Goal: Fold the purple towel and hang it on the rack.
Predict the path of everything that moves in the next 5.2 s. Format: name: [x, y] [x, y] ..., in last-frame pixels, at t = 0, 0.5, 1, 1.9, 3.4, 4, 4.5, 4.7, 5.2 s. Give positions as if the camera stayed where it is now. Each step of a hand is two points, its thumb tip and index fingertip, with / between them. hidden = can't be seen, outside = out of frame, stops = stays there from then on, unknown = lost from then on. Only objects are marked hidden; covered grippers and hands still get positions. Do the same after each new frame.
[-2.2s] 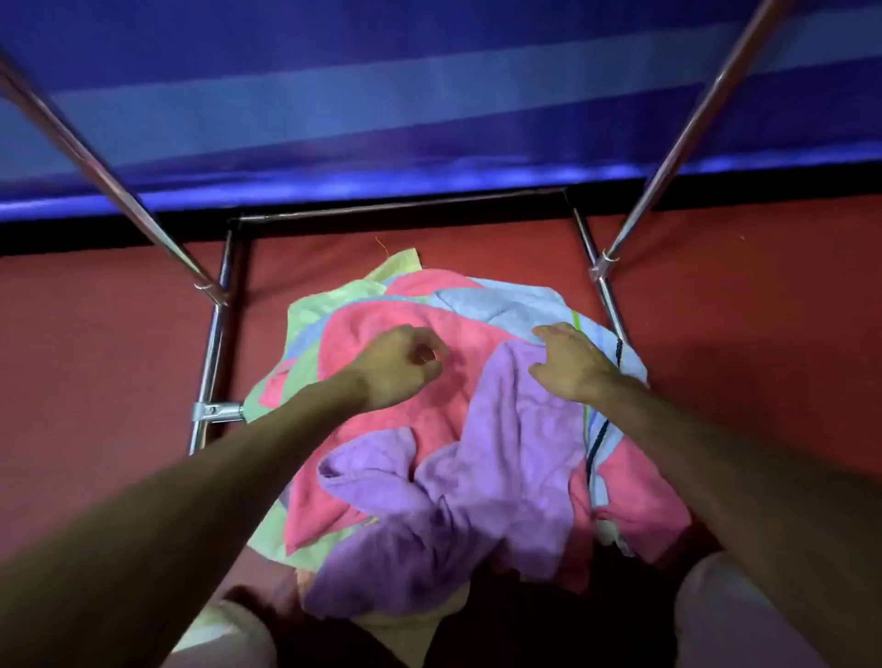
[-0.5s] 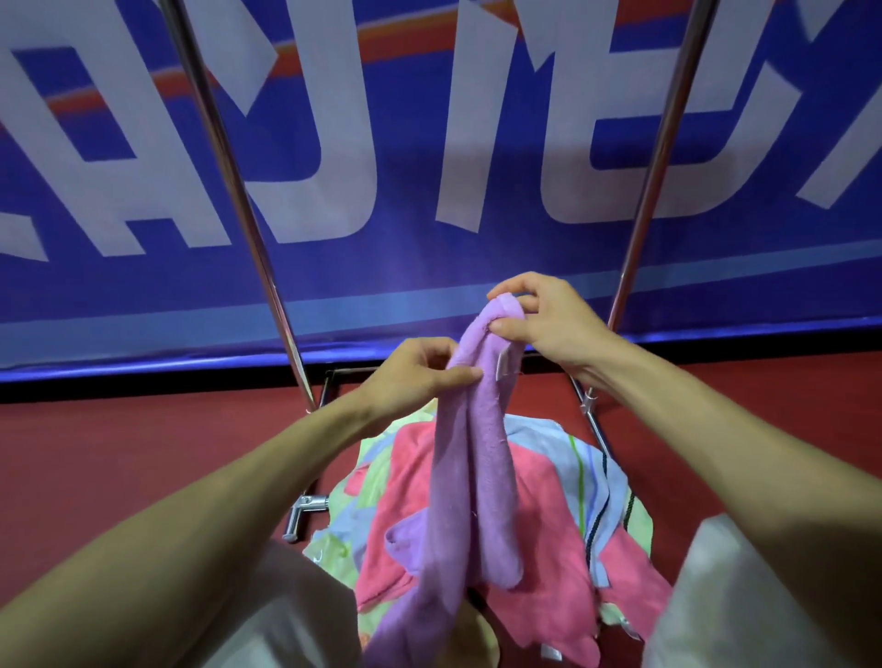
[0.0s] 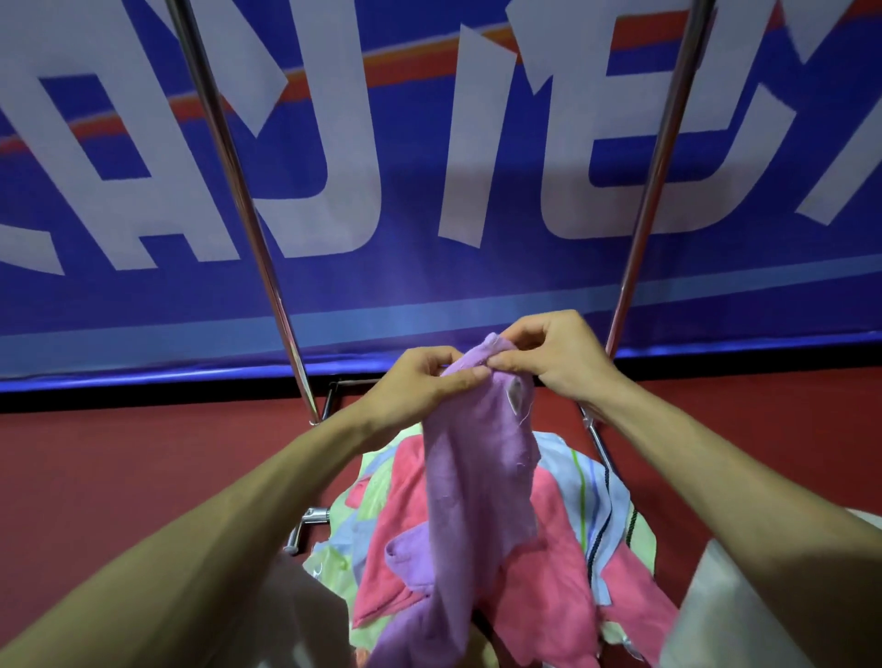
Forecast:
purple towel: [466, 516] [460, 511] [437, 489] [423, 478] [457, 486] [433, 486] [417, 480] [431, 481] [452, 411]
left hand: [486, 371]/[482, 383] [453, 327]/[457, 345] [452, 300]/[447, 337] [333, 300]/[351, 321] [454, 339]/[462, 338] [426, 315]/[427, 316] [374, 296]/[379, 293] [369, 300]/[374, 297] [368, 175]/[371, 167]
right hand: [487, 365]/[490, 354] [474, 366]/[482, 371] [472, 380]/[489, 384] [486, 353]/[484, 348] [479, 325]/[479, 327] [443, 323]/[431, 387] [466, 349]/[479, 353] [489, 327]/[494, 327] [529, 157]/[526, 151]

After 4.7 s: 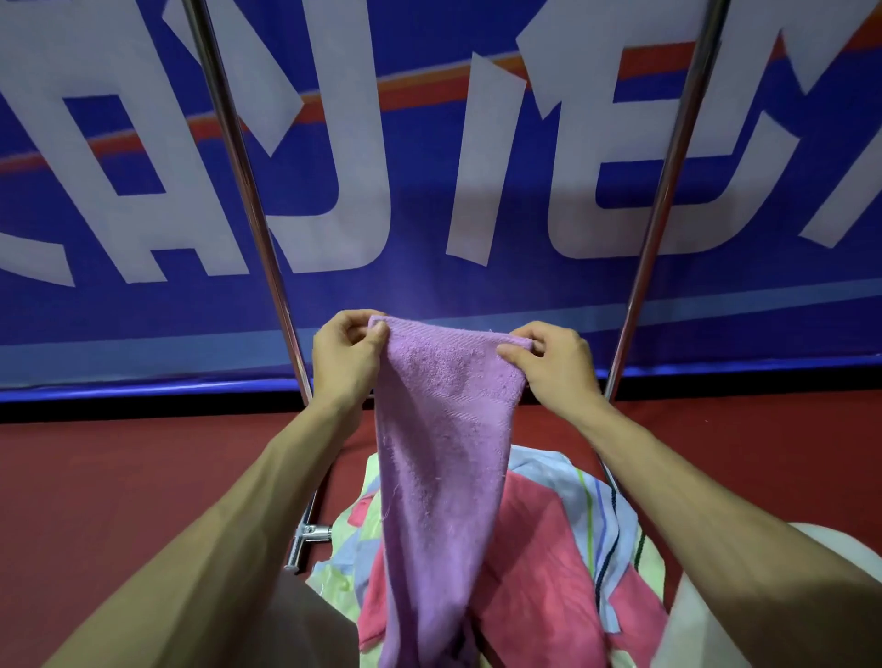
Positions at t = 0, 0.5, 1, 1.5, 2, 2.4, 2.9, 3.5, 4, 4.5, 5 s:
purple towel: [441, 503] [465, 432] [472, 175] [456, 287] [487, 441] [486, 488] [489, 496] [489, 501] [488, 504] [494, 521] [495, 514]
left hand: [381, 319]/[387, 316] [385, 198]/[389, 191] outside outside [406, 265]/[414, 264] [433, 328]/[440, 330] [469, 348]/[464, 344] [437, 388]/[484, 350] [436, 332]/[434, 344] [467, 390]/[457, 391] [459, 375]/[472, 375]
right hand: [500, 347]/[505, 347] [543, 182]/[541, 177] outside outside [524, 249]/[524, 258] [507, 332]/[501, 329] [496, 339]/[488, 340] [484, 350]/[483, 349] [504, 366]/[487, 360] [506, 379]/[485, 378] [513, 369]/[495, 368]

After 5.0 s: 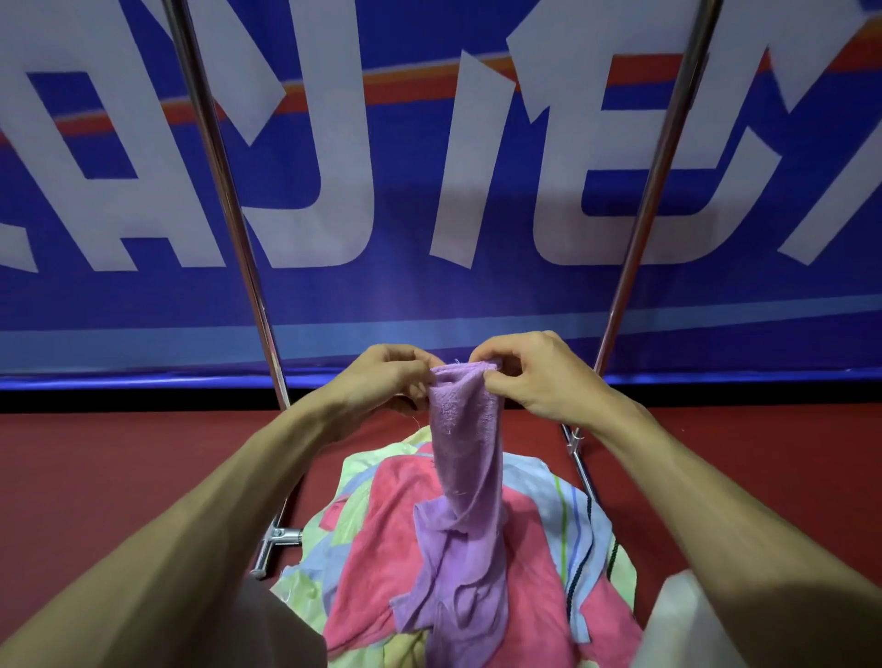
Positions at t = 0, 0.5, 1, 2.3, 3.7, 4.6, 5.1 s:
purple towel: [463, 526] [468, 536] [471, 530] [483, 509] [530, 135] [473, 275] [496, 258]
left hand: [432, 381]/[446, 381] [427, 403]/[442, 391] [473, 410]/[475, 395] [461, 316]/[463, 331] outside [232, 6]/outside [412, 61]/[475, 191]
right hand: [488, 377]/[470, 375] [490, 394]/[471, 392] [502, 385]/[481, 379] [518, 306]/[502, 289] outside outside/[462, 2] outside

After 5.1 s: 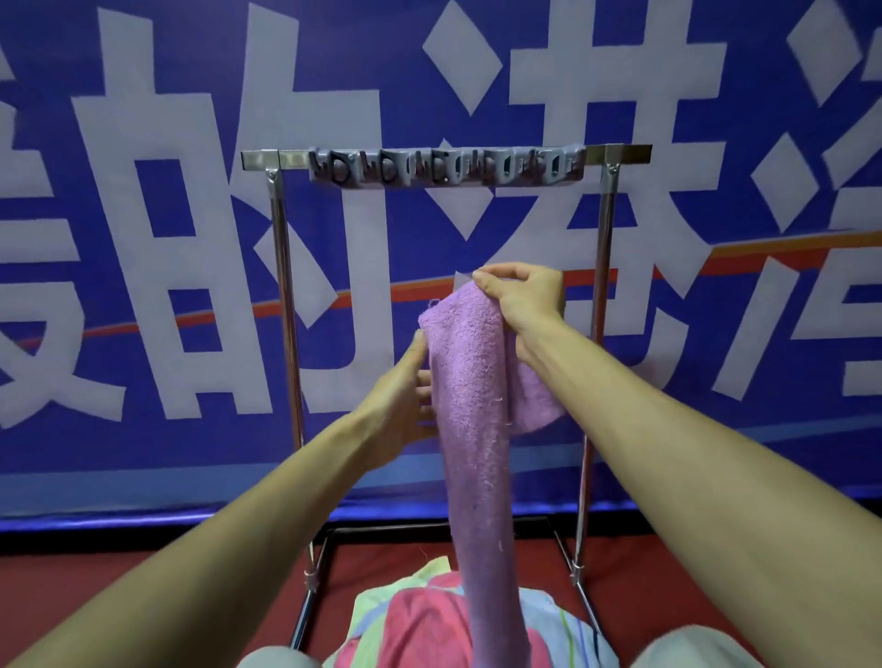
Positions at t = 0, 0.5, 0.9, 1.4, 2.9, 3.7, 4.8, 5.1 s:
purple towel: [477, 427] [494, 424] [476, 417] [481, 432] [357, 311] [310, 258] [335, 287] [335, 287]
left hand: [431, 338]/[464, 391] [477, 341]/[486, 347] [464, 327]/[470, 337] [463, 378]/[469, 387] [344, 244]/[355, 264] [290, 132]/[302, 135] [292, 197]/[292, 191] [379, 284]/[390, 284]
right hand: [472, 276]/[477, 273] [542, 294]/[536, 277] [500, 326]/[506, 299] [512, 331]/[511, 313] [400, 176]/[384, 195] [317, 140]/[314, 153] [355, 235]/[353, 231] [399, 290]/[397, 280]

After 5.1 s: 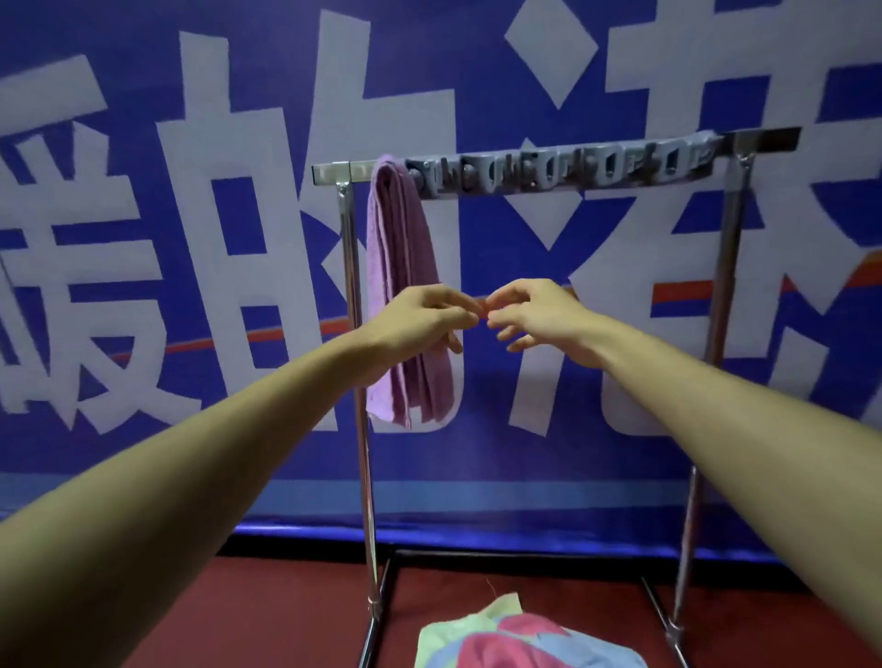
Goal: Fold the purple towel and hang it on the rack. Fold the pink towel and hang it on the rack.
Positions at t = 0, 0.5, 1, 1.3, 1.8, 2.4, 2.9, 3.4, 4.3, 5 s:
pink towel: [507, 653] [507, 653] [507, 653] outside outside outside outside outside outside outside
left hand: [472, 318]/[484, 316] [580, 567]/[588, 561] [591, 635]/[605, 656] outside [553, 662]/[562, 635] [514, 539]/[522, 552] [451, 516]/[464, 526] [524, 580]/[538, 571] [528, 547]/[542, 556] [543, 565]/[547, 573]
right hand: [490, 319]/[485, 306] [611, 544]/[605, 532] outside outside [570, 641]/[572, 629] [557, 580]/[574, 571] [600, 637]/[609, 621] [555, 565]/[547, 556] [568, 603]/[590, 607] [561, 570]/[564, 558]

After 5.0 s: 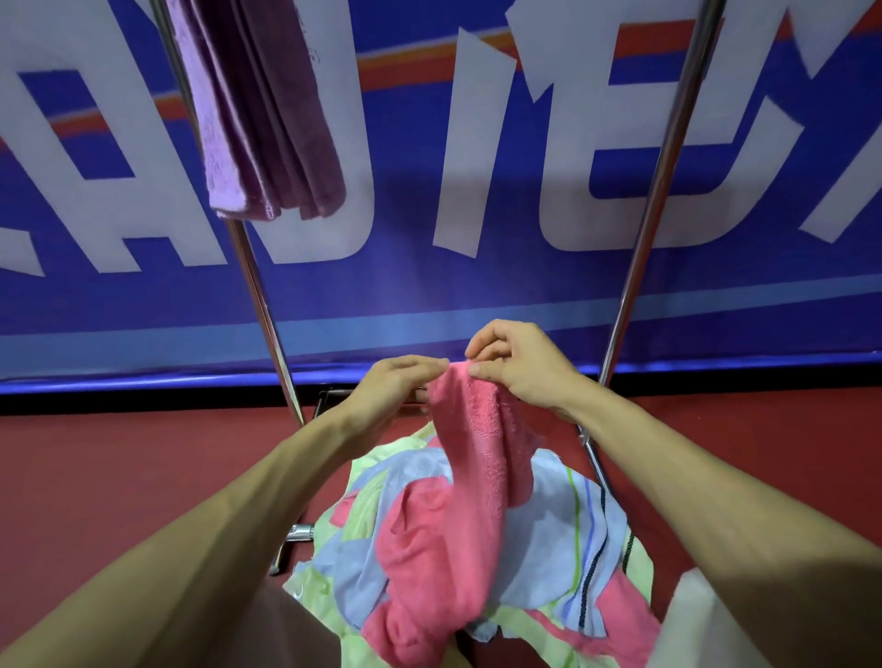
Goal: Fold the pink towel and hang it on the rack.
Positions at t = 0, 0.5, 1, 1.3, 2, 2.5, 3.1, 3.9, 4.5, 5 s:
pink towel: [462, 510] [429, 489] [389, 469] [396, 486] [417, 504] [431, 510] [433, 512] [423, 500] [389, 481] [393, 515]
left hand: [448, 367]/[452, 375] [425, 322]/[436, 342] [311, 301]/[321, 299] [335, 340]/[346, 334] [410, 347]/[410, 349] [423, 369]/[428, 373] [431, 378]/[442, 382] [414, 341]/[431, 344] [364, 328]/[379, 325] [361, 304]/[364, 296]
right hand: [469, 372]/[472, 358] [465, 400]/[476, 395] [498, 415]/[497, 415] [479, 386]/[479, 372] [471, 372]/[449, 375] [451, 385]/[442, 387] [440, 378]/[452, 391] [448, 370]/[485, 394] [463, 370]/[473, 368] [475, 347]/[483, 343]

